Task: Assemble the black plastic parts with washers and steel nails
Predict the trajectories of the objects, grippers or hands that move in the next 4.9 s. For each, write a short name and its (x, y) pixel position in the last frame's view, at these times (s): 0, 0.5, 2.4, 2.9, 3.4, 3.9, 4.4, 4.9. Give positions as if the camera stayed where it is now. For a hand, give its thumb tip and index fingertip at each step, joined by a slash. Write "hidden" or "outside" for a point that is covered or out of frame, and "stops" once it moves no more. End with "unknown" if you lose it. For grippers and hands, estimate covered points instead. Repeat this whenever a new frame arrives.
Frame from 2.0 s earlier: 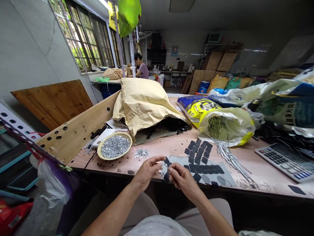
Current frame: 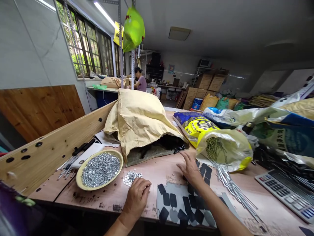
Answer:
left hand: (148, 186)/(152, 188) (149, 184)/(151, 186) (149, 184)/(152, 187) (150, 186)/(153, 186) (171, 174)/(178, 176) (171, 171)/(172, 166) (165, 174)/(162, 171) (174, 184)/(178, 182)
right hand: (180, 163)/(180, 153) (173, 147)/(175, 137) unknown

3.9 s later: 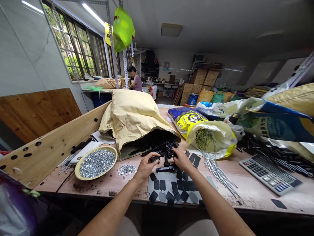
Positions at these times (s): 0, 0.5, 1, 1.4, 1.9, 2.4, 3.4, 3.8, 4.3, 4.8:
bunch of black plastic parts: (165, 159) (161, 157) (168, 160) (156, 161) (164, 165) (165, 165) (170, 172) (166, 174) (162, 175) (166, 180)
left hand: (159, 160)/(160, 156) (153, 163)/(151, 161) (164, 172)/(167, 170) (157, 165)/(157, 164) (163, 170)/(161, 163) (168, 170)/(165, 159) (175, 178)/(172, 165) unknown
right hand: (175, 157)/(170, 151) (167, 155)/(165, 151) (176, 158)/(169, 153) (169, 159)/(162, 155) (160, 169)/(162, 162) (163, 170)/(171, 154) (166, 177)/(176, 161) (183, 169)/(185, 159) (211, 167)/(211, 168) (210, 160)/(209, 157)

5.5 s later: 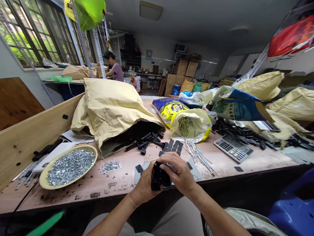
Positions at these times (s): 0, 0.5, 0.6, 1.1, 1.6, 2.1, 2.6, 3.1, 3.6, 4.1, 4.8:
bunch of black plastic parts: (159, 176) (150, 165) (155, 172) (148, 165) (154, 168) (155, 168) (145, 168) (146, 169) (149, 169) (137, 162) (154, 168)
steel nail: hidden hidden (189, 148) (192, 148) (167, 151) (163, 159) hidden hidden hidden hidden hidden
steel nail: hidden hidden hidden hidden hidden hidden (188, 148) (186, 145) (154, 169) hidden hidden
steel nail: hidden hidden hidden hidden hidden hidden hidden hidden hidden (189, 148) (167, 157)
left hand: (158, 184)/(161, 163) (155, 176)/(151, 157) (157, 177)/(154, 157) (154, 175)/(150, 157) (157, 176)/(155, 162) (159, 177)/(157, 163) (155, 178)/(150, 158) (154, 177)/(149, 159) (158, 179)/(154, 160) (149, 173)/(145, 165) (157, 178)/(155, 165)
right hand: (162, 166)/(157, 161) (191, 153)/(190, 151) (190, 153)/(189, 152) (191, 147)/(191, 148) (169, 150)/(168, 149) (167, 154)/(169, 151) (189, 150)/(187, 148) (186, 147)/(185, 145) (157, 164)/(157, 152) (189, 150)/(189, 148) (173, 153)/(173, 155)

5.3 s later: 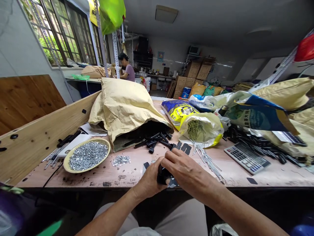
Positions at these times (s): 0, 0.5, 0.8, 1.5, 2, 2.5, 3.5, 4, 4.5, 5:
bunch of black plastic parts: (163, 174) (152, 161) (156, 161) (158, 160) (156, 161) (155, 159) (154, 160) (153, 159) (153, 159) (155, 163)
steel nail: hidden (200, 149) (200, 151) (165, 159) hidden hidden hidden hidden hidden hidden
left hand: (166, 180)/(169, 165) (160, 169)/(155, 156) (161, 170)/(156, 155) (165, 172)/(161, 155) (167, 173)/(160, 154) (162, 166)/(157, 151) (160, 171)/(156, 155) (160, 166)/(154, 151) (161, 169)/(155, 152) (164, 173)/(160, 163)
right hand: (167, 169)/(164, 171) (201, 148)/(200, 149) (201, 155)/(201, 156) (170, 156)/(174, 143) (160, 168)/(154, 161) (148, 170)/(160, 147) (148, 172)/(160, 148) (152, 162)/(157, 144) (168, 150)/(163, 142) (164, 149)/(154, 149)

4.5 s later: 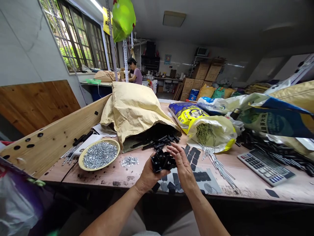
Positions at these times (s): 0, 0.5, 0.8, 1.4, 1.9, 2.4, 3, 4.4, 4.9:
bunch of black plastic parts: (163, 161) (165, 165) (167, 161) (156, 152) (159, 154) (157, 157) (163, 164) (163, 166) (169, 155)
left hand: (171, 171)/(165, 154) (174, 176)/(169, 166) (171, 171)/(171, 157) (167, 160)/(162, 151) (167, 160)/(163, 151) (167, 164)/(162, 150) (171, 170)/(169, 156) (170, 172)/(166, 157) (168, 159)/(173, 152)
right hand: (178, 153)/(172, 144) (175, 151)/(164, 151) (177, 150)/(170, 147) (184, 156)/(174, 145) (176, 154)/(173, 146) (173, 165)/(170, 157) (176, 169)/(175, 168) (179, 176)/(183, 161) (192, 182)/(194, 171)

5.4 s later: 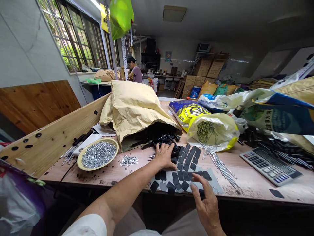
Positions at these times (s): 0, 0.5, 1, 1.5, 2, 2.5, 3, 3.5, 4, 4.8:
black plastic part with nail: hidden hidden (160, 161) (158, 180) (158, 186) (161, 187) (162, 187) (162, 186) (162, 185) (161, 181)
small steel washer: hidden hidden hidden hidden (146, 174) (148, 174) (149, 174) (151, 176) (152, 176) (153, 173)
left hand: (178, 170)/(175, 146) (132, 162)/(134, 157) (124, 171)/(128, 169) (135, 166)/(134, 167) (149, 175)/(146, 174) (151, 176)/(148, 175) (152, 176)/(151, 177) (153, 177)/(152, 177) (153, 176)/(152, 178) (154, 174)/(154, 172)
right hand: (193, 186)/(194, 176) (163, 169)/(161, 164) (156, 162)/(156, 163) (156, 180)/(155, 180) (155, 185)/(152, 183) (157, 185)/(155, 183) (159, 185)/(155, 183) (157, 183)/(155, 189) (157, 183)/(155, 190) (160, 181)/(157, 182)

